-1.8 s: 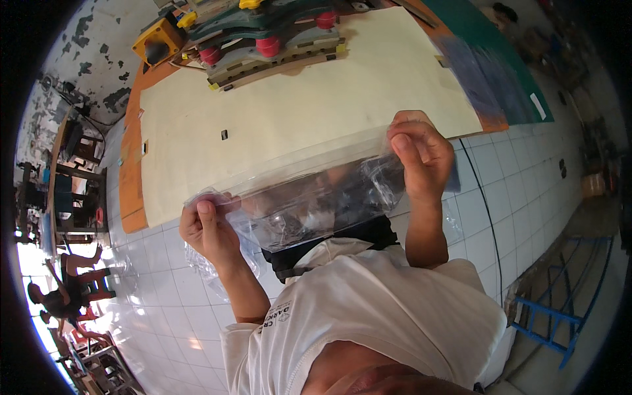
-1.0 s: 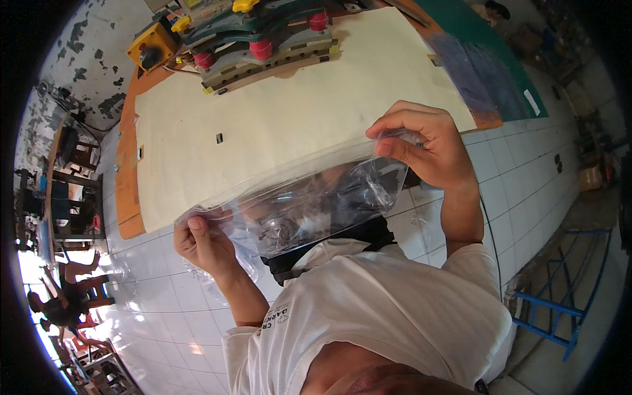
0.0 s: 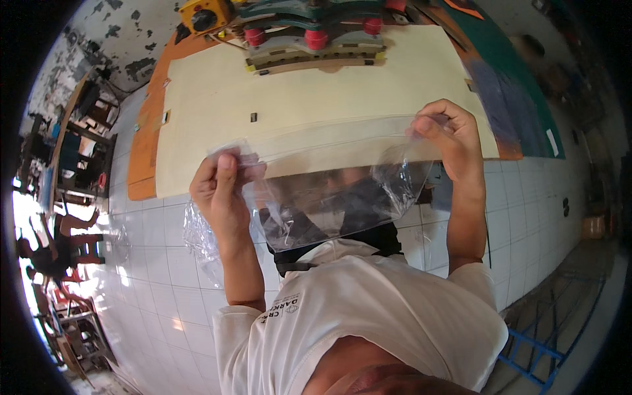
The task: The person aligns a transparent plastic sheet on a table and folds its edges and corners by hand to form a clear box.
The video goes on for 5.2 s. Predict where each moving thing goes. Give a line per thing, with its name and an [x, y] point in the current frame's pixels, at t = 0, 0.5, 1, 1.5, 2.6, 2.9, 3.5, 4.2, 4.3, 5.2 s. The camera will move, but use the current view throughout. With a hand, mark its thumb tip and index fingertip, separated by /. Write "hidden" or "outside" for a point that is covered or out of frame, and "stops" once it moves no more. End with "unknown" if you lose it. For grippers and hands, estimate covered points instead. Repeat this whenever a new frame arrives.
transparent plastic sheet: [331, 178] [322, 171] [321, 178] [332, 169] [317, 172] [310, 183] [308, 188] [321, 169] [319, 168] [334, 182]
left hand: [222, 159]/[234, 152] [219, 163]/[222, 149] [221, 159]/[224, 148] [230, 150]/[234, 152] [212, 145]/[212, 139] [167, 166]/[166, 165] [155, 200]/[157, 193] [183, 177]/[183, 176] [180, 179]/[181, 179] [172, 218]/[175, 209]
right hand: [416, 123]/[414, 118] [409, 101]/[402, 100] [426, 94]/[419, 92] [428, 89]/[419, 88] [444, 147]/[414, 108] [417, 237]/[400, 163] [418, 205]/[407, 185] [408, 194]/[405, 144] [406, 190]/[405, 144] [431, 183]/[434, 165]

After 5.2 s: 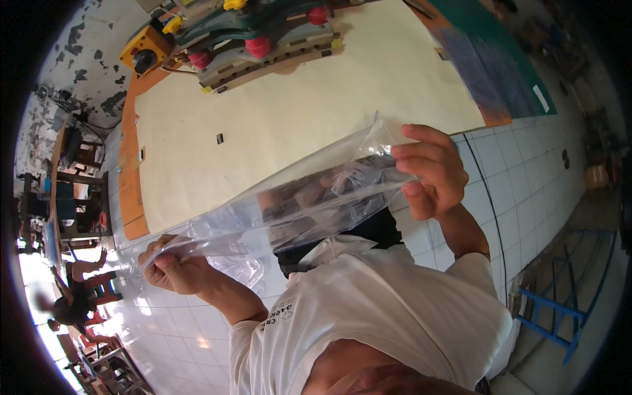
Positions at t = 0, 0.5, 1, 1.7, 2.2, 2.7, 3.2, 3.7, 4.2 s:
transparent plastic sheet: [294, 202] [304, 201] [306, 209] [306, 208] [304, 216] [307, 203] [290, 188] [288, 180] [289, 180]
left hand: [157, 263]/[160, 251] [164, 258]/[167, 246] [164, 255]/[172, 245] [157, 236]/[171, 247] [148, 244]/[165, 251] [162, 233]/[176, 239] [170, 197]/[179, 197] [175, 187]/[183, 186] [177, 188]/[184, 183]
right hand: [404, 183]/[405, 160] [425, 189]/[390, 153] [388, 152]/[381, 140] [421, 198]/[402, 184] [413, 205]/[402, 186] [415, 215]/[380, 163] [397, 134]/[381, 134] [390, 126]/[384, 117] [396, 117]/[412, 85]

